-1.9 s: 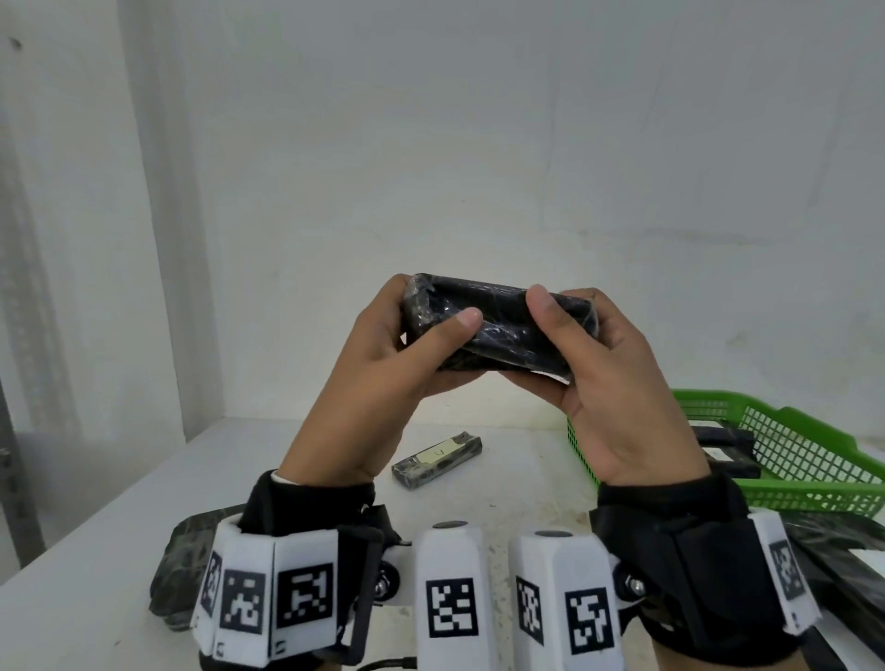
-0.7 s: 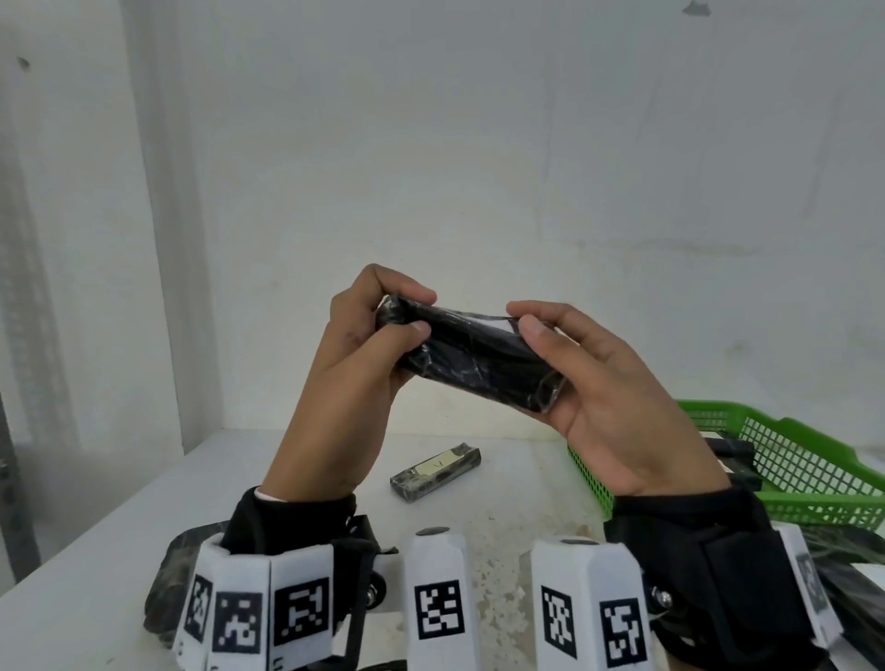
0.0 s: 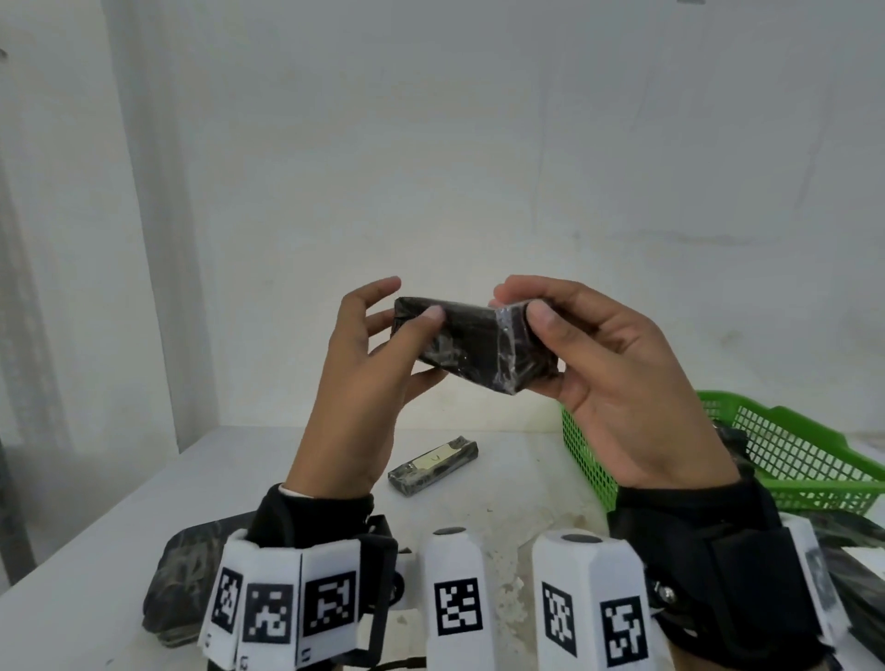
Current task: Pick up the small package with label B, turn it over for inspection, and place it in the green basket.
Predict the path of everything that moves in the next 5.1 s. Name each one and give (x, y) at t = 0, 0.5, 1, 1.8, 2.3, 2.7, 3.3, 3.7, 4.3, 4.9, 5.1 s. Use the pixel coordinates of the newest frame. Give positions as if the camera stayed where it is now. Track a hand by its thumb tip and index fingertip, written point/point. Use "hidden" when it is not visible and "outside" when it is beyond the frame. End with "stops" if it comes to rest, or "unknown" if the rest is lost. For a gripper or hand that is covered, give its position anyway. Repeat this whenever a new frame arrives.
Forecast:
small black package labeled B: (474, 343) (520, 335) (510, 342) (515, 352) (491, 371) (508, 378) (496, 371) (491, 378) (504, 373) (462, 348) (469, 346)
left hand: (443, 310)/(412, 271) (508, 354)/(506, 294) (501, 357)/(505, 304) (473, 312)/(482, 319) (463, 412)/(465, 339) (486, 329)/(487, 357) (477, 343)/(459, 377) (469, 342)/(456, 389) (485, 366)/(463, 378) (387, 310)/(413, 331) (390, 318)/(403, 326)
right hand: (542, 316)/(507, 292) (563, 295)/(518, 279) (543, 308)/(500, 311) (518, 351)/(511, 324) (531, 332)/(527, 285) (504, 365)/(513, 307) (521, 341)/(490, 345) (508, 339)/(486, 354) (512, 345)/(492, 350) (499, 390)/(507, 325) (509, 372)/(525, 334)

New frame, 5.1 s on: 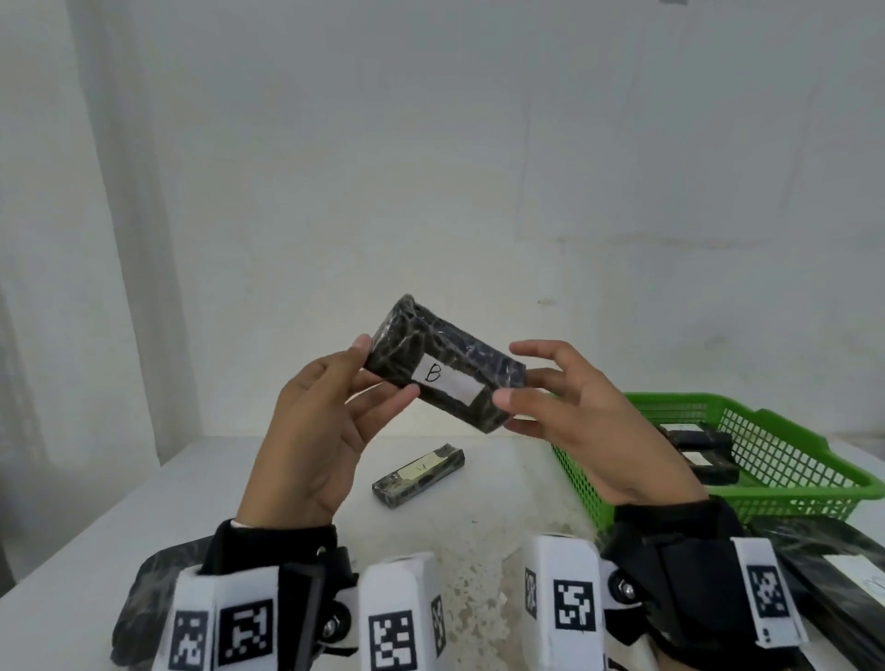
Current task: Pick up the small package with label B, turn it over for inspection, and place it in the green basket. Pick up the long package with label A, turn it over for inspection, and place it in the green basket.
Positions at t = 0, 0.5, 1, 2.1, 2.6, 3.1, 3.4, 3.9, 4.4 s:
small black package labeled B: (445, 364) (516, 390) (666, 418) (633, 484) (633, 483) (641, 477) stops
left hand: (363, 337)/(378, 344) (445, 385)/(459, 413) (591, 434)/(580, 443) (592, 463)/(601, 460) (589, 463)/(598, 460) (492, 453)/(492, 464) (317, 438)/(319, 444) (309, 457)/(313, 461) (376, 419)/(370, 421)
right hand: (485, 392)/(503, 350) (584, 383)/(559, 371) (706, 401)/(709, 417) (660, 479)/(681, 479) (663, 477)/(679, 484) (589, 423)/(597, 426) (440, 435)/(468, 442) (421, 466)/(439, 463) (403, 454)/(388, 397)

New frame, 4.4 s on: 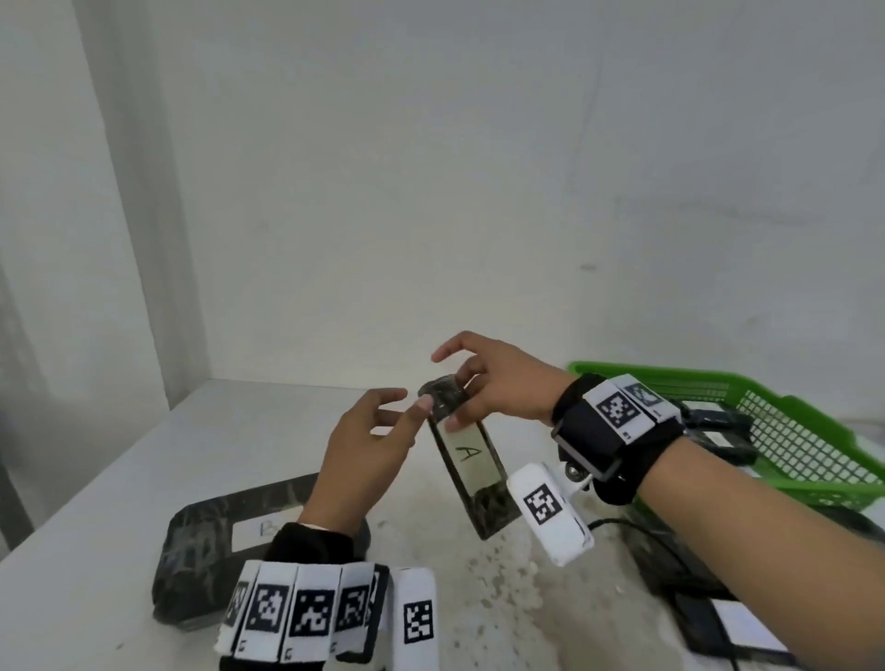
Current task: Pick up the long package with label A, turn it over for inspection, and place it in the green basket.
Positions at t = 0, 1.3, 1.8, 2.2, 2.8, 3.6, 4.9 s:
long black package labeled A: (467, 455) (523, 654) (523, 598) (526, 597) (546, 615) (527, 600) (558, 627)
left hand: (429, 395)/(415, 393) (463, 614)/(473, 609) (462, 550)/(477, 549) (471, 552)/(473, 569) (500, 588)/(476, 570) (462, 553)/(460, 560) (525, 596)/(486, 593)
right hand: (451, 431)/(434, 367) (594, 599)/(579, 604) (616, 565)/(579, 559) (631, 568)/(574, 564) (612, 583)/(594, 576) (569, 610)/(580, 562) (589, 599)/(607, 597)

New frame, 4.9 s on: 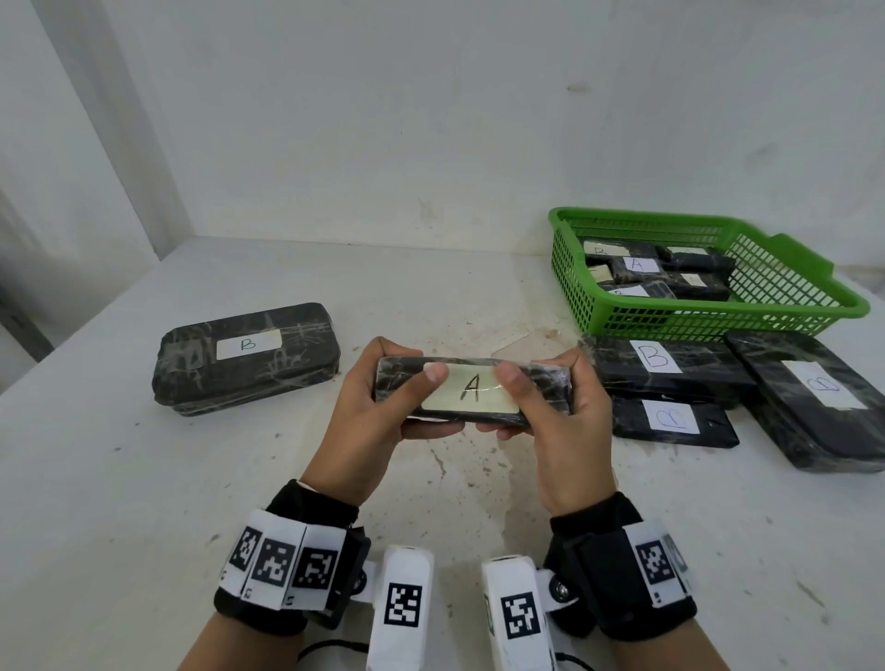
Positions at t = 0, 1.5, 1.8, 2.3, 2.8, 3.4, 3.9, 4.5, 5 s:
long black package labeled A: (473, 389) (465, 368) (465, 369) (470, 376) (469, 378) (469, 378) (464, 371) (457, 374) (462, 382)
left hand: (447, 367)/(419, 371) (406, 355)/(403, 371) (415, 347)/(401, 372) (444, 364)/(407, 375) (451, 380)/(408, 379) (428, 374)/(407, 383) (393, 347)/(412, 341) (394, 351)/(422, 357) (418, 365)/(420, 367)
right hand: (503, 369)/(526, 374) (547, 348)/(522, 369) (528, 352)/(520, 374) (504, 368)/(522, 382) (492, 377)/(522, 387) (496, 366)/(521, 384) (492, 380)/(512, 365) (543, 353)/(507, 352) (520, 362)/(499, 363)

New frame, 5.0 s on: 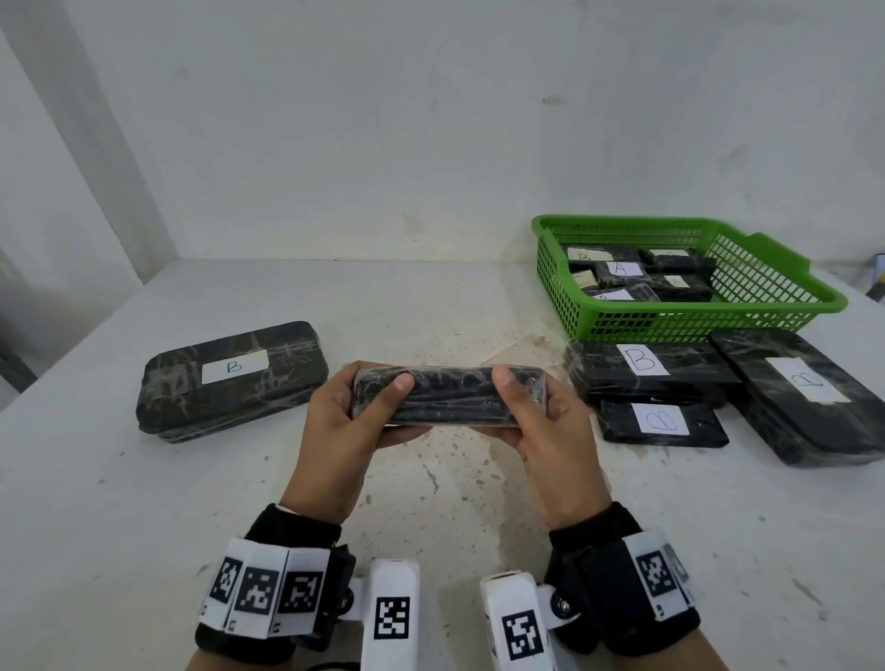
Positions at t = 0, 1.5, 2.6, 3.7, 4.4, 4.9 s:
long black package labeled A: (449, 396) (454, 369) (457, 371) (451, 387) (453, 394) (460, 399)
left hand: (405, 382)/(408, 383) (410, 378)/(375, 340) (398, 386)/(386, 342) (394, 370)/(387, 390) (426, 390)/(388, 396) (455, 396)/(396, 398)
right hand: (507, 373)/(487, 375) (521, 367)/(508, 340) (502, 381)/(504, 347) (538, 364)/(515, 387) (491, 377)/(506, 395) (474, 394)/(511, 404)

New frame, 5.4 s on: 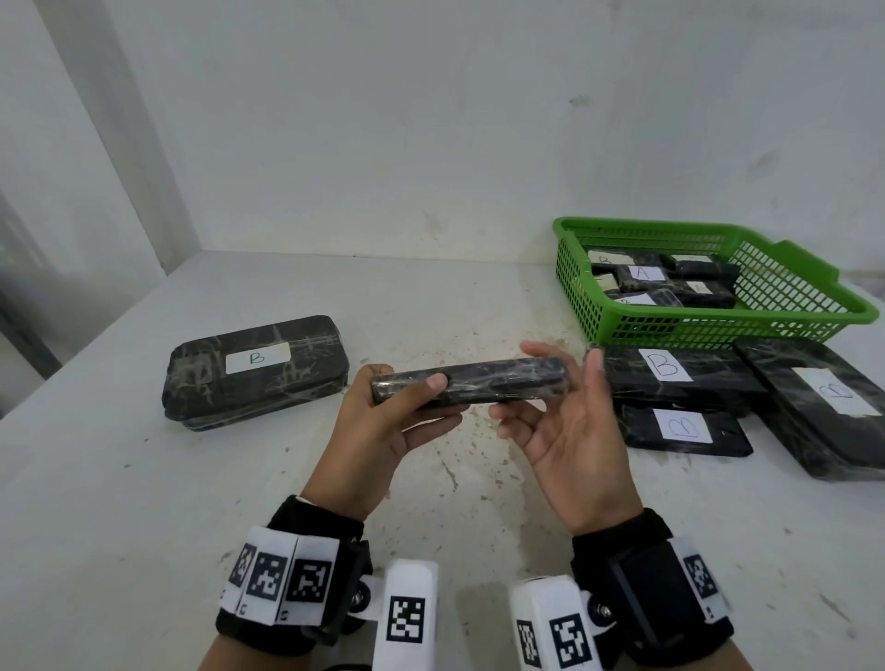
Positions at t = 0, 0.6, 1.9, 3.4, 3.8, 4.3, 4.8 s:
long black package labeled A: (470, 382) (483, 397) (483, 401) (485, 381) (492, 372) (477, 389) (484, 398)
left hand: (439, 382)/(407, 368) (461, 396)/(479, 364) (464, 401)/(462, 400) (455, 429)/(462, 390) (472, 395)/(473, 346) (460, 397)/(468, 380) (457, 398)/(472, 391)
right hand: (589, 356)/(519, 352) (523, 383)/(493, 375) (489, 400)/(486, 396) (512, 389)/(513, 350) (498, 399)/(501, 369) (480, 415)/(479, 372) (511, 386)/(480, 383)

